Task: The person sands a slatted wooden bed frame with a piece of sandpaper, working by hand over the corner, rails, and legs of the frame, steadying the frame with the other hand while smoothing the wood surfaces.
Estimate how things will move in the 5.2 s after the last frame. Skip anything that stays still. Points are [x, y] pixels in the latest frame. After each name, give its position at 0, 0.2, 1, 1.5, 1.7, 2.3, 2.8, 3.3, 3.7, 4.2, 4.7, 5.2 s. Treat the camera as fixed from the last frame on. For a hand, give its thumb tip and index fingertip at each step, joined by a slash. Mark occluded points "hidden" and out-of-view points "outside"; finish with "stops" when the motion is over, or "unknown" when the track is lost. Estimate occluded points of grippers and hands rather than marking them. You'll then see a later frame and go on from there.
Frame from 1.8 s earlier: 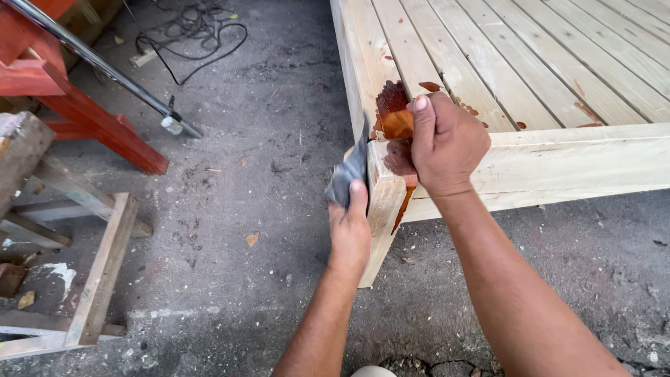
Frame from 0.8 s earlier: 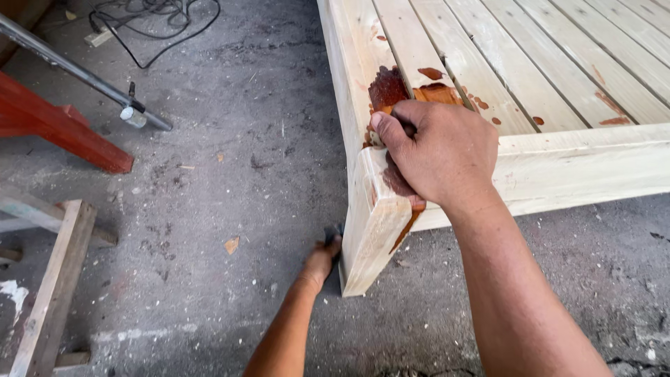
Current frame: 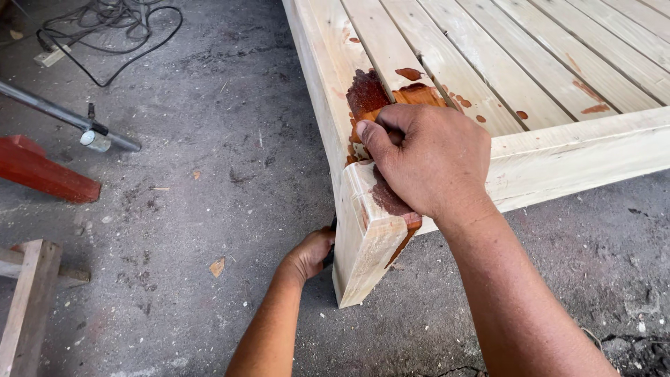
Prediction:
dark gray sandpaper sheet: [330, 247] [329, 248] [326, 253] [326, 254] [326, 255] [320, 251] [309, 251] [313, 256] [296, 192] [295, 175] [307, 189] [337, 117]
left hand: [358, 224]/[371, 225] [364, 238]/[367, 240] [346, 226]/[351, 228] [368, 238]/[370, 238] [354, 227]/[365, 228] [341, 226]/[347, 227] [324, 230]/[326, 227] [312, 242]/[321, 241] [311, 224]/[300, 209] [311, 203]/[323, 206] [328, 210]/[340, 194] [338, 139]/[326, 120]
right hand: [362, 126]/[378, 142] [366, 129]/[382, 145] [368, 120]/[375, 128] [367, 117]/[374, 129] [364, 119]/[374, 134] [362, 116]/[371, 136] [358, 116]/[370, 134] [357, 112]/[362, 129] [350, 110]/[356, 129] [352, 105]/[356, 124] [353, 104]/[358, 121] [377, 80]/[361, 69]

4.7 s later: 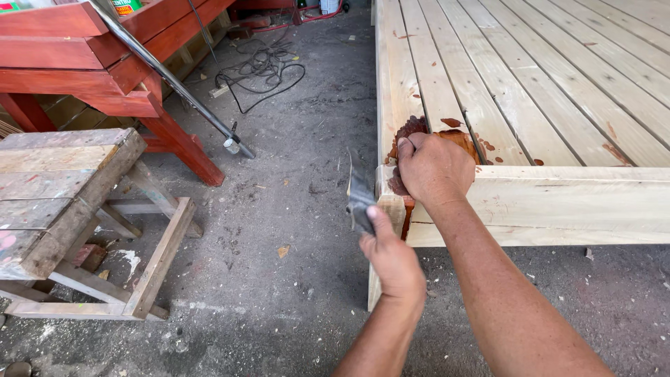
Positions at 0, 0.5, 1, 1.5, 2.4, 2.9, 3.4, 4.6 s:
dark gray sandpaper sheet: [361, 199] [389, 149] [376, 161] [445, 189] [501, 175] [479, 180] [549, 179] [522, 181]
left hand: [373, 216]/[387, 209] [385, 162]/[383, 150] [412, 163]/[404, 149] [422, 163]/[431, 172] [396, 139]/[401, 168] [390, 134]/[400, 162] [393, 137]/[395, 162] [389, 134]/[390, 161]
right hand: [405, 142]/[408, 156] [421, 128]/[412, 120] [512, 84]/[475, 86] [572, 167]/[471, 142] [468, 187]/[470, 159] [461, 194]/[449, 154] [531, 191]/[537, 145] [494, 195]/[499, 151]

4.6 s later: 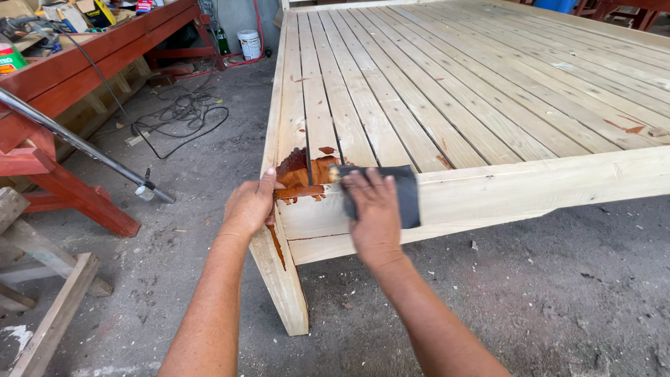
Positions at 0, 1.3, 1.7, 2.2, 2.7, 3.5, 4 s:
dark gray sandpaper sheet: [381, 194] [467, 176] [554, 168] [543, 168] [467, 174] [304, 225] [346, 227]
left hand: [270, 166]/[281, 190] [269, 171]/[277, 189] [269, 169]/[277, 189] [262, 170]/[275, 190] [270, 169]/[293, 189] [307, 155]/[331, 174] [321, 165]/[323, 187]
right hand: [365, 208]/[359, 172] [434, 158]/[442, 161] [509, 145]/[520, 162] [494, 165]/[504, 135] [423, 176]/[431, 150] [314, 249]/[318, 235] [326, 247]/[325, 236]

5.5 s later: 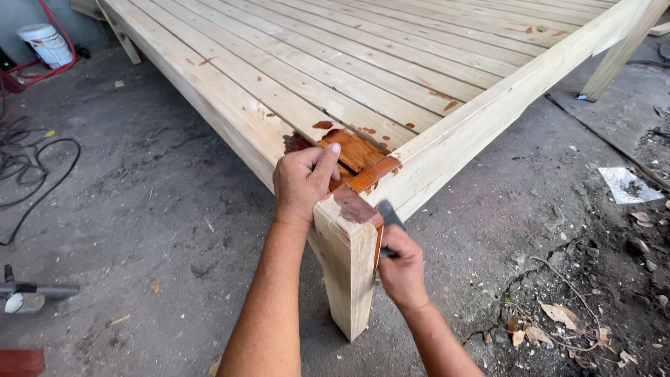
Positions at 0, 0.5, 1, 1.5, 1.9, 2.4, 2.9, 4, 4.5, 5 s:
dark gray sandpaper sheet: [389, 223] [391, 211] [393, 217] [392, 217] [390, 253] [389, 252] [383, 269] hidden hidden hidden
left hand: [340, 134]/[338, 168] [338, 123]/[340, 160] [344, 117]/[344, 157] [372, 152]/[365, 156] [352, 169]/[356, 164] [336, 177]/[352, 167] [334, 181]/[351, 169] [331, 183]/[349, 174] stops
right hand: [366, 230]/[365, 228] [374, 222]/[370, 220] [376, 228]/[371, 227] [377, 233]/[371, 230] [368, 259]/[364, 255] [369, 259]/[362, 253] [361, 276]/[350, 264] [346, 268]/[332, 263] [342, 266]/[329, 263] [344, 275]/[333, 273]

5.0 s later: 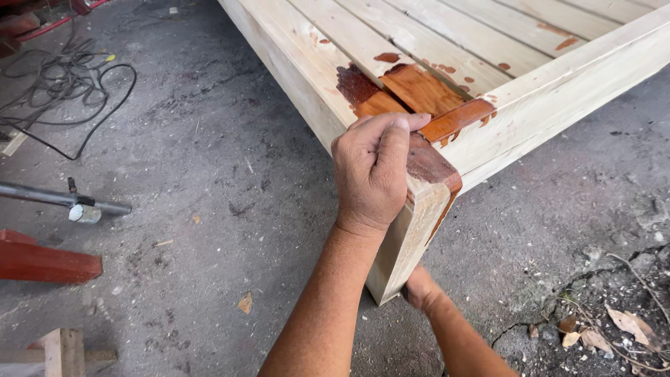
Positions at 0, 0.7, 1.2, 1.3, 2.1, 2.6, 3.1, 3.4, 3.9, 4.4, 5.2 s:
dark gray sandpaper sheet: hidden [434, 259] [436, 265] [426, 274] [434, 264] [436, 263] [437, 262] [438, 262] [460, 232] [473, 191] [450, 198]
right hand: [385, 236]/[372, 232] [418, 240]/[400, 238] [422, 245]/[404, 252] [413, 248]/[397, 259] [424, 243]/[407, 236] [401, 231]/[383, 224] [400, 243]/[384, 239] [432, 249]/[414, 245] [455, 243]/[436, 231] [469, 211]/[458, 188] [421, 229]/[445, 194]

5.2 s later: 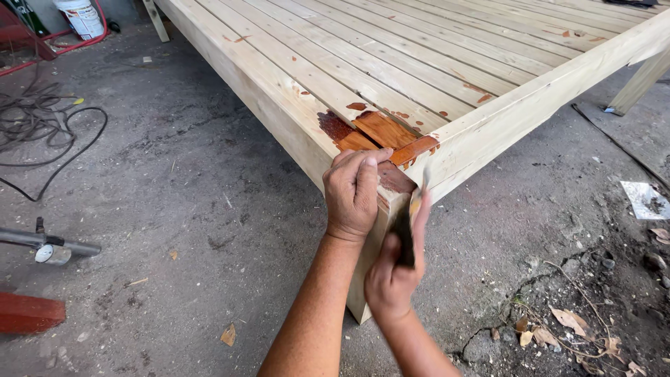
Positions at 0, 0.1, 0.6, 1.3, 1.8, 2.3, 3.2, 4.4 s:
dark gray sandpaper sheet: [412, 215] [412, 188] [410, 208] [394, 286] [390, 295] [392, 297] [388, 306] [394, 291]
left hand: [368, 156]/[385, 152] [367, 155]/[385, 152] [369, 156]/[386, 151] [372, 154]/[391, 145] [417, 192]/[409, 169] stops
right hand: [392, 242]/[409, 212] [391, 236]/[404, 205] [384, 244]/[408, 214] [392, 271]/[380, 266] [390, 277]/[375, 275] [391, 283]/[371, 284] [374, 288]/[359, 275] [394, 279]/[393, 274]

